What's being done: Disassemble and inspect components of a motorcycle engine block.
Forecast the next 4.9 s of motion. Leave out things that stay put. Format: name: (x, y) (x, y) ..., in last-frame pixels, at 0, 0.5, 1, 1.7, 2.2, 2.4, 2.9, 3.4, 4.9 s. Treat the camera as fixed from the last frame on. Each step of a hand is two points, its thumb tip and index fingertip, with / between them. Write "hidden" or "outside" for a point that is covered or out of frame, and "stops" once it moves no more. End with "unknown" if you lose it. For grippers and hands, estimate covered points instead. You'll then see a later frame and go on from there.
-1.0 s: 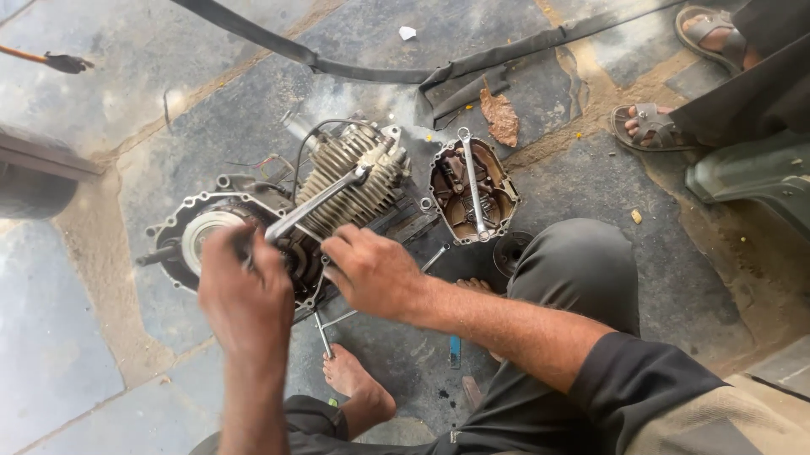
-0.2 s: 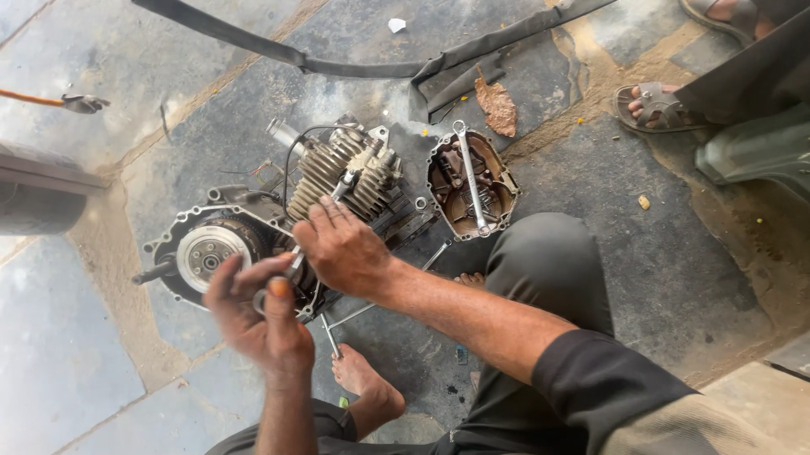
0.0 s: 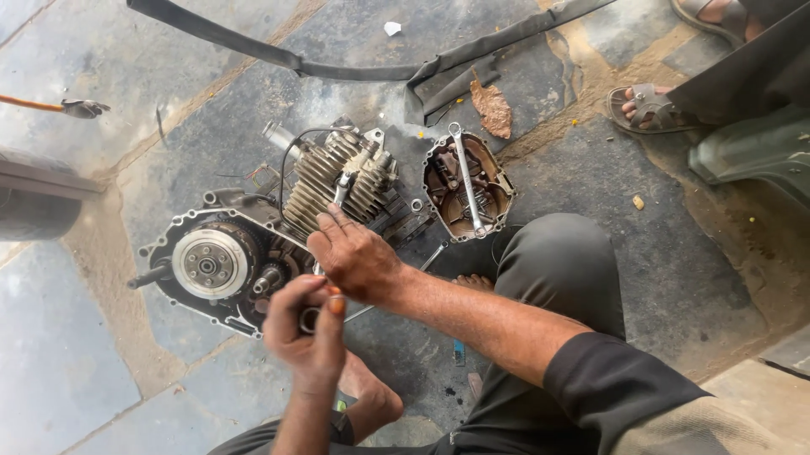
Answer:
large silver ring spanner: (325, 250) (379, 242) (327, 165) (246, 155) (375, 236) (369, 286) (253, 368) (257, 357) (286, 344)
left hand: (335, 297)/(318, 281) (439, 342)/(404, 294) (205, 371)/(121, 339) (141, 358)/(92, 328) (253, 294)/(218, 274) (366, 356)/(321, 288) (249, 349)/(270, 335) (258, 344)/(279, 338) (280, 320)/(304, 326)
right hand: (317, 244)/(327, 239) (356, 256)/(367, 245) (294, 169)/(322, 174) (247, 175)/(280, 172) (369, 253)/(374, 249) (343, 294)/(344, 284) (351, 161)/(369, 169) (354, 161)/(382, 155) (361, 178)/(378, 173)

